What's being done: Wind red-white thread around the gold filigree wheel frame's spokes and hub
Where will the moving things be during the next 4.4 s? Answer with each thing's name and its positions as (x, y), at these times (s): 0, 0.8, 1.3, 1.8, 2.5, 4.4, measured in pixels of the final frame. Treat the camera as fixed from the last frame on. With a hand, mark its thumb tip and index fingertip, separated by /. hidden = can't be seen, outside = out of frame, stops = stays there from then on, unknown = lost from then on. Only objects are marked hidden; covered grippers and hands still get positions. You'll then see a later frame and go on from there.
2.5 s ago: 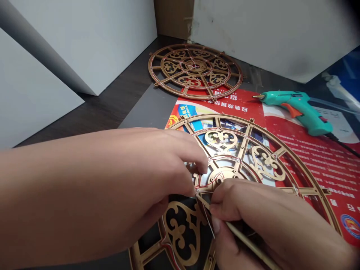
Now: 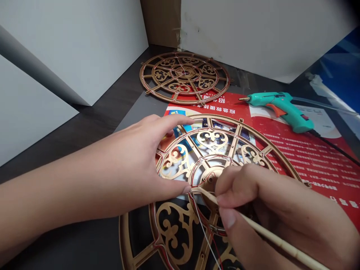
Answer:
thin wooden stick: hidden (227, 232) (224, 233) (232, 230) (245, 225) (228, 226)
red-white thread: (204, 228) (200, 224) (197, 220) (200, 227) (204, 230) (202, 232)
left hand: (189, 181)/(191, 122) (185, 182)/(194, 130) (186, 183)/(195, 131) (188, 183)/(194, 132) (192, 184)/(194, 130) (191, 184)/(196, 125)

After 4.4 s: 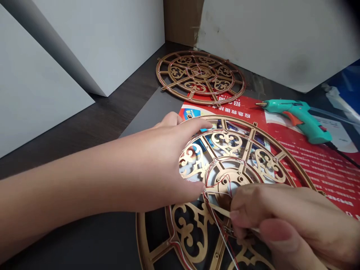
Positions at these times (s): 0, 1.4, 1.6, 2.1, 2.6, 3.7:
thin wooden stick: (253, 229) (254, 220) (222, 203) (217, 204) (258, 220) (218, 200)
right hand: (254, 230)/(236, 241) (257, 206)/(239, 232) (239, 205)/(238, 234) (225, 218)/(233, 242) (273, 212)/(250, 241) (231, 209)/(238, 236)

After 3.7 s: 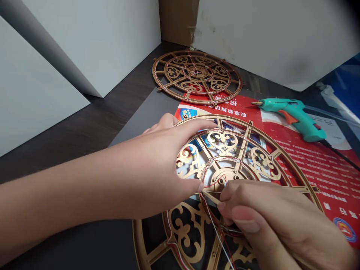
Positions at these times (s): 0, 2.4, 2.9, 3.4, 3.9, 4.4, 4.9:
gold filigree wheel frame: (226, 181) (227, 182) (228, 179) (229, 168) (227, 167) (228, 165) (228, 164)
thin wooden stick: (214, 200) hidden (277, 228) (276, 202) (289, 219) (284, 217) (287, 221)
red-white thread: (217, 230) (215, 218) (216, 215) (238, 210) (220, 192) (229, 191) (236, 193)
left hand: (199, 177)/(211, 126) (199, 178)/(211, 124) (200, 173)/(209, 121) (206, 167)/(202, 113) (204, 162)/(203, 115) (195, 151)/(194, 171) (193, 166)/(194, 187)

